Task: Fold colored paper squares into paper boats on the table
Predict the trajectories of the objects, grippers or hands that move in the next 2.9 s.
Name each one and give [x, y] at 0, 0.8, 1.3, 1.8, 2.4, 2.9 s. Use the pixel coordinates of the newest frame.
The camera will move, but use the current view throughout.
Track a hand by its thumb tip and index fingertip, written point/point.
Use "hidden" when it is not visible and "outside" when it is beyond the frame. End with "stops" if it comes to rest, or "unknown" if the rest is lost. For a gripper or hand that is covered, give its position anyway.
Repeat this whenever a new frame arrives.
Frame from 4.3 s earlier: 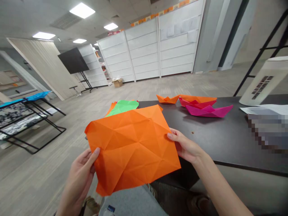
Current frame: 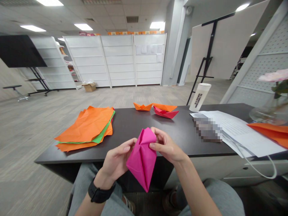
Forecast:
magenta origami paper: [143, 157] [142, 152] [145, 158] [152, 164] [133, 151] [135, 141]
left hand: [131, 151]/[140, 144] [126, 146]/[130, 137] [119, 151]/[113, 151] [128, 159]/[129, 158] [113, 152]/[107, 149] [108, 156]/[101, 153]
right hand: [149, 146]/[151, 141] [163, 157]/[149, 141] [159, 121]/[157, 124] [166, 117]/[163, 120] [163, 135]/[151, 127] [146, 133]/[144, 128]

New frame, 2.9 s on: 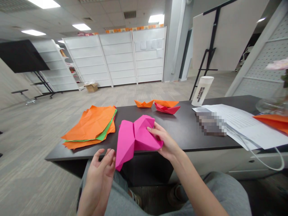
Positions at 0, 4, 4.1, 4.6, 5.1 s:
magenta origami paper: [136, 137] [88, 123] stops
red origami paper: [167, 109] [145, 119] [138, 127] [142, 145] [137, 148]
left hand: [111, 152]/[104, 150] [129, 136]/[122, 119] [133, 133]/[128, 121] [136, 151]/[139, 138] [126, 151]/[131, 140]
right hand: [146, 128]/[144, 123] [152, 125]/[149, 111] [148, 132]/[144, 119] [145, 133]/[151, 137] [147, 148]/[139, 131]

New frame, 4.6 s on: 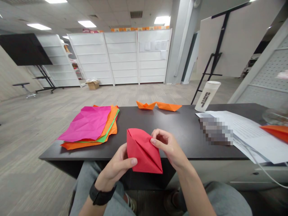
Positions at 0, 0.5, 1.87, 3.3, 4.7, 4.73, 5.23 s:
red origami paper: [144, 152] [139, 156] [137, 164] [88, 114] [92, 127] stops
orange origami paper: [146, 106] [146, 106] [146, 106] [146, 106] [130, 125] [130, 127] [138, 158]
left hand: [137, 159]/[141, 143] [127, 158]/[132, 144] [118, 178]/[115, 186] [77, 126]/[66, 128] [120, 134]/[117, 122] [124, 133]/[122, 122] [133, 168]/[143, 147]
right hand: [148, 139]/[154, 144] [150, 157]/[141, 135] [151, 146]/[149, 133] [108, 98]/[106, 94] [128, 122]/[127, 111] [128, 124]/[126, 113] [147, 154]/[143, 131]

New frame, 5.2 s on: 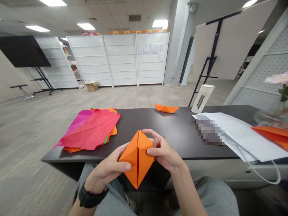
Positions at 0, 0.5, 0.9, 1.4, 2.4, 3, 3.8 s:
orange origami paper: [137, 158] [136, 186] [122, 185] [140, 178] [118, 190] [125, 168] [115, 165]
left hand: [133, 167]/[141, 148] [124, 179]/[133, 166] [112, 186]/[110, 172] outside/[142, 175] [116, 215]/[119, 176] [104, 171]/[104, 166] [108, 175]/[101, 168]
right hand: [145, 154]/[142, 133] [155, 182]/[139, 143] [158, 196]/[140, 143] [151, 168]/[146, 137] outside/[125, 165] [141, 164]/[136, 151] [139, 175]/[143, 181]

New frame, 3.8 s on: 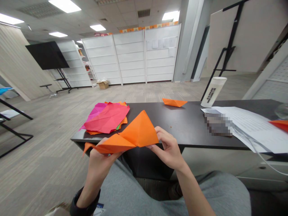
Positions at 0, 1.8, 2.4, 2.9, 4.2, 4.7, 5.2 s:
orange origami paper: [128, 137] [124, 140] [118, 134] [125, 132] [101, 113] [109, 120] [109, 120]
left hand: [123, 147]/[117, 142] [99, 154]/[93, 149] [105, 139]/[105, 129] [103, 138]/[99, 131] [88, 122]/[81, 119] [104, 125]/[95, 118] [117, 126]/[111, 119]
right hand: [147, 145]/[150, 148] [165, 130]/[165, 130] [145, 133]/[145, 136] [155, 125]/[154, 122] [121, 98]/[122, 98] [108, 114]/[111, 110] [113, 111]/[115, 107]

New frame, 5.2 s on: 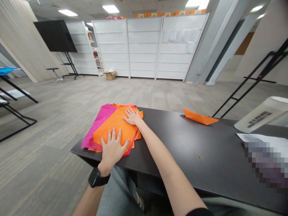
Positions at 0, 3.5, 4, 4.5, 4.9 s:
orange origami paper: [200, 118] hidden hidden [153, 188] [163, 187]

